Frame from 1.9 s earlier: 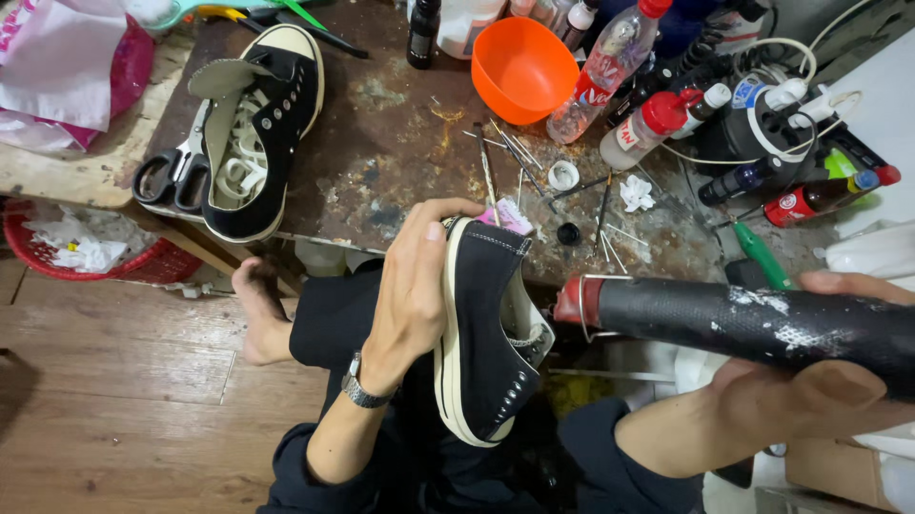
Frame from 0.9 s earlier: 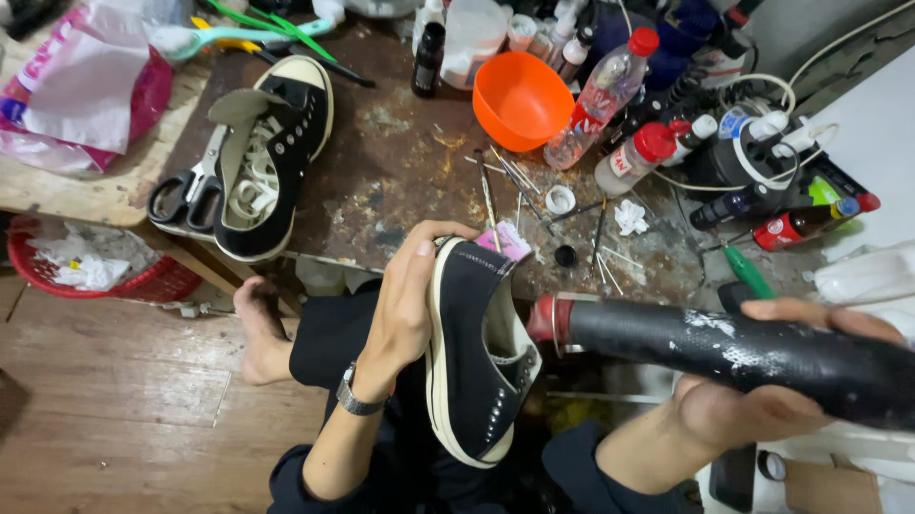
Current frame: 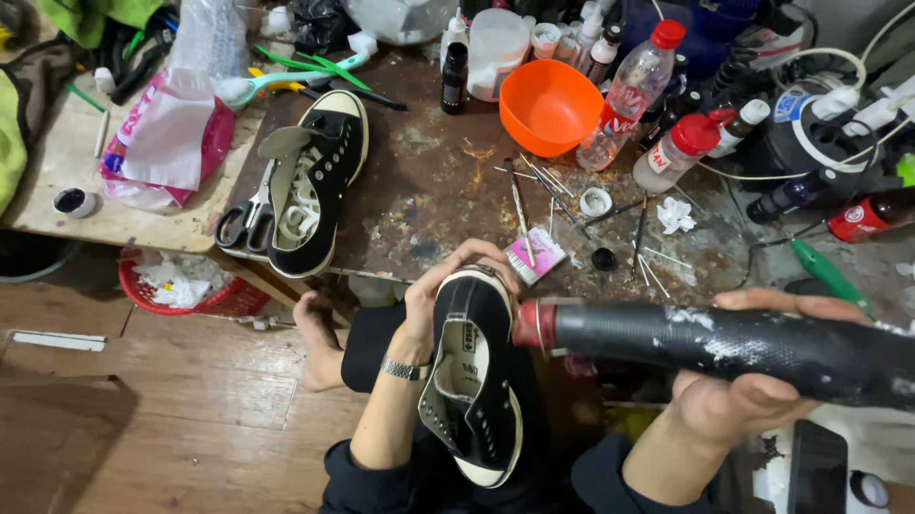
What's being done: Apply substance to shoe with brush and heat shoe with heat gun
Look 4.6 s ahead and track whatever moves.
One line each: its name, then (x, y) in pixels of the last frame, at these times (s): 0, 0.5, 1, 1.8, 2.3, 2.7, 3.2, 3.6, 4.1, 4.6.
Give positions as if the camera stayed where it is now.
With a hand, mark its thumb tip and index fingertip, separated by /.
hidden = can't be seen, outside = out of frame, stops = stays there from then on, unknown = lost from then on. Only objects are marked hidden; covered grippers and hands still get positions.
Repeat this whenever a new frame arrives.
black canvas sneaker without laces: (473, 374) (474, 378) (470, 374) (476, 371) (479, 372) (471, 377) (474, 375) (482, 370) (487, 367) (492, 366)
black heat gun with red nozzle: (719, 343) (726, 343) (725, 342) (728, 366) (727, 380) (732, 380) (729, 383) (734, 411) (753, 444) (740, 443)
left hand: (459, 259)/(503, 265) (472, 266)/(514, 281) (474, 268)/(515, 281) (478, 250)/(512, 273) (454, 243)/(491, 247) (446, 245)/(481, 240) (436, 245)/(473, 239) (440, 243)/(470, 241) (443, 242)/(464, 243) (443, 239)/(457, 242)
right hand: (777, 385)/(817, 299) (763, 380)/(805, 300) (769, 374)/(791, 295) (762, 385)/(753, 403) (776, 433)/(812, 327) (770, 422)/(785, 326) (773, 431)/(799, 340) (840, 485)/(839, 367) outside/(852, 382) outside/(865, 390)

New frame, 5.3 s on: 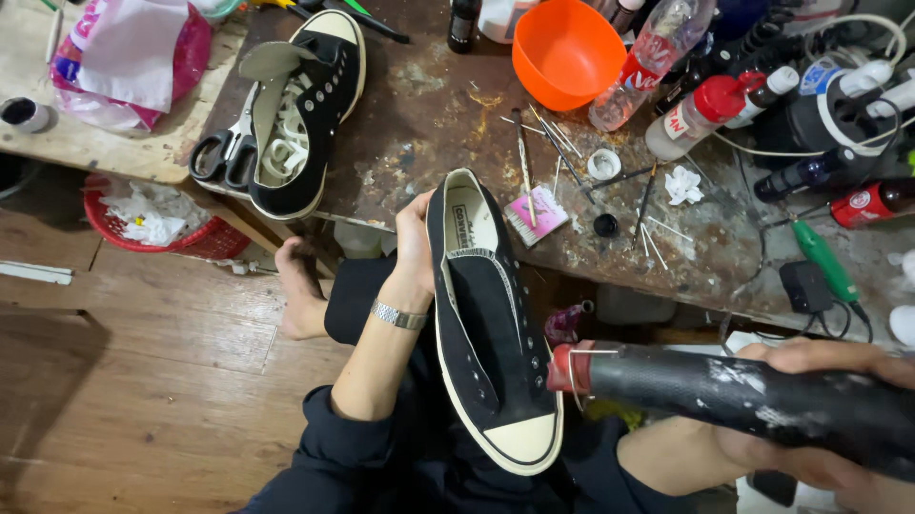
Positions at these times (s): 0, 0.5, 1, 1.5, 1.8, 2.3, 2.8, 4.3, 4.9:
black canvas sneaker without laces: (492, 323) (486, 333) (478, 337) (482, 333) (492, 326) (472, 331) (466, 329) (439, 339) (425, 338)
black heat gun with red nozzle: (736, 395) (702, 363) (710, 366) (714, 350) (727, 348) (732, 314) (725, 303) (751, 262) (758, 216)
left hand: (447, 196)/(447, 207) (450, 193)/(460, 206) (452, 194)/(491, 195) (453, 193)/(489, 194) (456, 191)/(493, 191) (460, 199)/(498, 209) (456, 200)/(496, 212) (432, 243)/(476, 256) (440, 268)/(473, 283)
right hand: (841, 486)/(882, 357) (827, 411)/(779, 313) (804, 409)/(826, 297) (774, 385)/(834, 307) (835, 401)/(877, 314) (808, 349)/(811, 261) (777, 344)/(806, 267) (757, 212)/(794, 215) (767, 208)/(816, 178)

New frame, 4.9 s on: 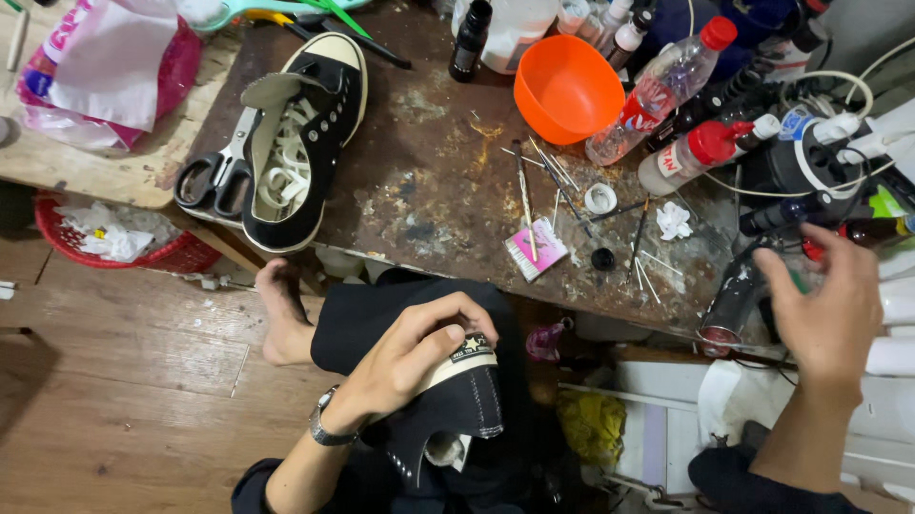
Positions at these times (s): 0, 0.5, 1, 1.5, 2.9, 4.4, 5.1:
black canvas sneaker without laces: (446, 400) (470, 379) (477, 350) (465, 366) (479, 343) (430, 398) (432, 397)
long wooden-handled paintbrush: (525, 198) (525, 198) (525, 198) hidden (753, 280) (630, 415) (614, 438)
left hand: (462, 327)/(492, 338) (497, 307)/(517, 344) (503, 294)/(521, 332) (498, 297)/(520, 334) (509, 288)/(527, 330) (492, 318)/(512, 354) (492, 318)/(512, 354)
right hand: (762, 255)/(807, 229) (691, 239)/(696, 222) (608, 189)/(570, 184) (565, 184)/(559, 185) (710, 260)/(697, 260) (598, 424)/(588, 403) (599, 427)/(582, 425)

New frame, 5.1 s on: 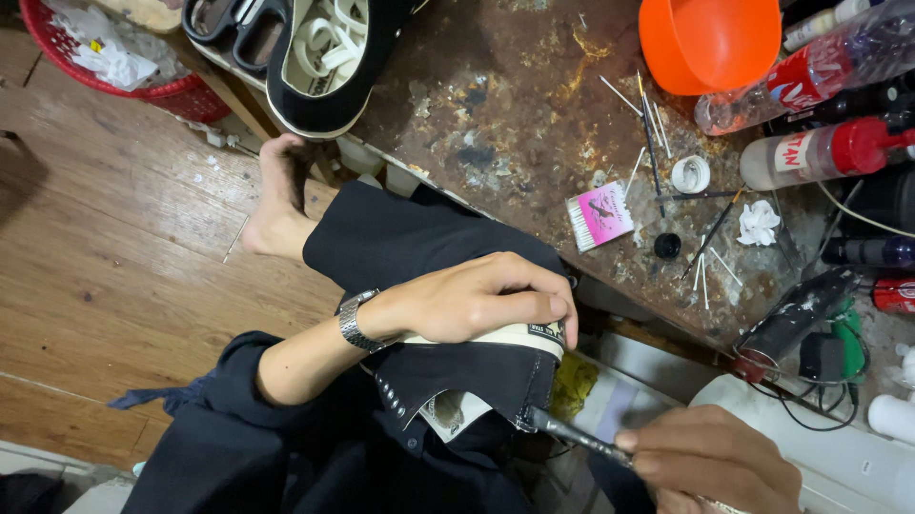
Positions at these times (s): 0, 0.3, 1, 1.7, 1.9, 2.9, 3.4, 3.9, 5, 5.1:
black canvas sneaker without laces: (465, 374) (467, 375) (472, 378) (472, 378) (474, 377) (481, 376) (482, 374) (485, 376) stops
long wooden-handled paintbrush: (658, 473) (664, 478) (699, 465) (730, 444) (724, 446) (734, 453) (739, 453) (741, 446) (738, 470) (736, 472)
right hand: (659, 469)/(631, 453) (669, 475)/(641, 465) (649, 457)/(647, 433) (672, 424)/(647, 397) (665, 425)/(646, 405) (676, 448)/(659, 418) (677, 446)/(659, 420) (683, 432)/(662, 413) (682, 439)/(663, 414) (685, 445)/(669, 417)

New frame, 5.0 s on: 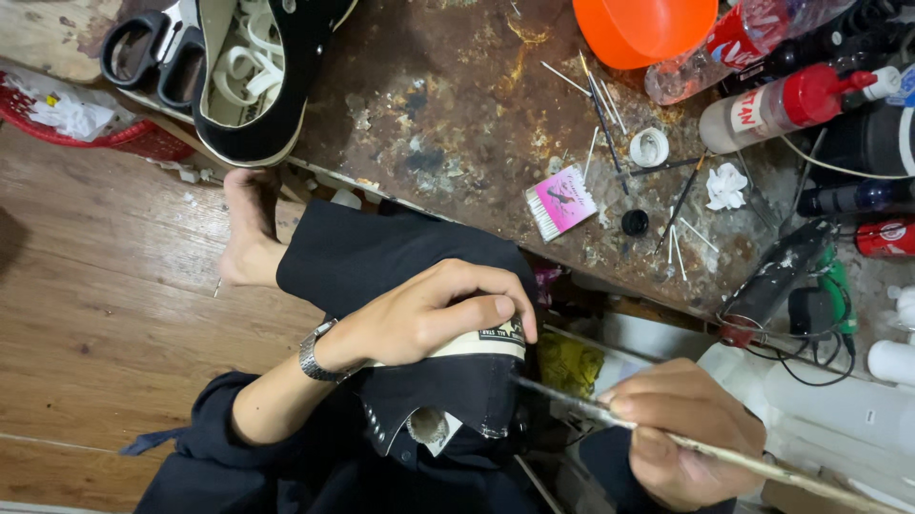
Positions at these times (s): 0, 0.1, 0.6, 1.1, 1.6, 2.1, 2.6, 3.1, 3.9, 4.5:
black canvas sneaker without laces: (440, 388) (439, 388) (450, 393) (454, 396) (454, 401) (514, 396) (523, 394) (523, 396) (530, 396) (533, 397)
long wooden-handled paintbrush: (701, 447) (699, 449) (680, 481) (701, 463) (671, 497) (644, 486) (623, 479) (635, 483) (666, 483) (661, 487)
left hand: (516, 305)/(533, 340) (517, 305)/(533, 339) (525, 309)/(535, 340) (528, 313)/(538, 344) (526, 317)/(537, 346) (547, 330)/(549, 345) stops
right hand: (643, 423)/(626, 398) (645, 428)/(632, 401) (637, 460)/(621, 443) (619, 442)/(607, 428) (638, 474)/(613, 451) (644, 479)/(625, 457) (632, 482)/(621, 472) (634, 481)/(620, 465) (652, 471)/(628, 451) (655, 478)/(629, 454)

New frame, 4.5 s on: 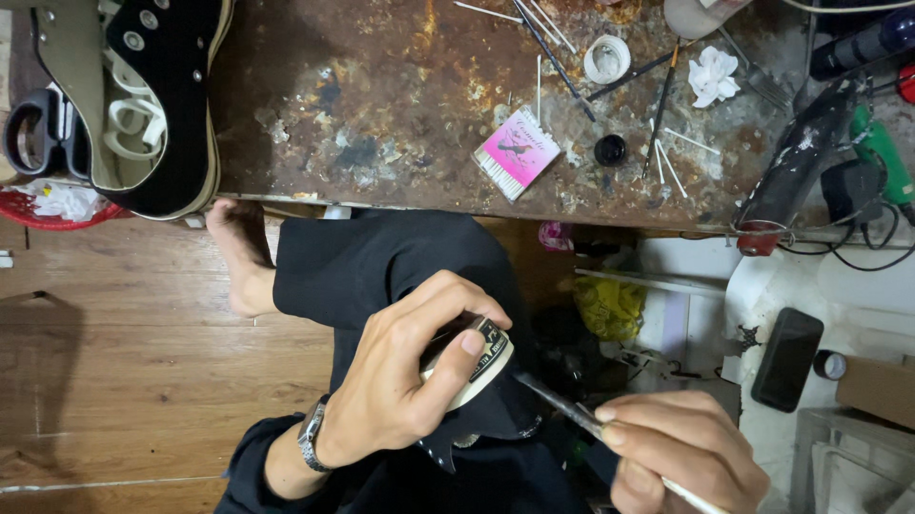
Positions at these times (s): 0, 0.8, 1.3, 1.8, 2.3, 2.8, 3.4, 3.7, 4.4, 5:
black canvas sneaker without laces: (478, 398) (472, 400) (466, 404) (459, 412) (457, 415) (458, 413) (447, 410) (380, 399) (383, 389) (385, 389)
long wooden-handled paintbrush: (643, 463) (630, 469) (613, 468) (631, 504) (647, 507) outside (751, 456) (617, 438) (619, 425) (646, 385)
left hand: (475, 330)/(501, 326) (474, 331)/(499, 329) (472, 330)/(497, 329) (471, 335)/(496, 331) (469, 333)/(493, 331) (470, 331)/(493, 331) (456, 328)/(488, 336) (412, 313)/(453, 336) (414, 309)/(458, 334) (419, 306)/(463, 333)
right hand: (631, 457)/(610, 429) (626, 467)/(608, 449) (616, 479)/(587, 444) (600, 475)/(586, 456) (608, 485)/(588, 454) (622, 506)/(599, 473) (720, 464)/(689, 427) (618, 445)/(589, 415) (576, 423)/(549, 404) (589, 382)/(567, 363)

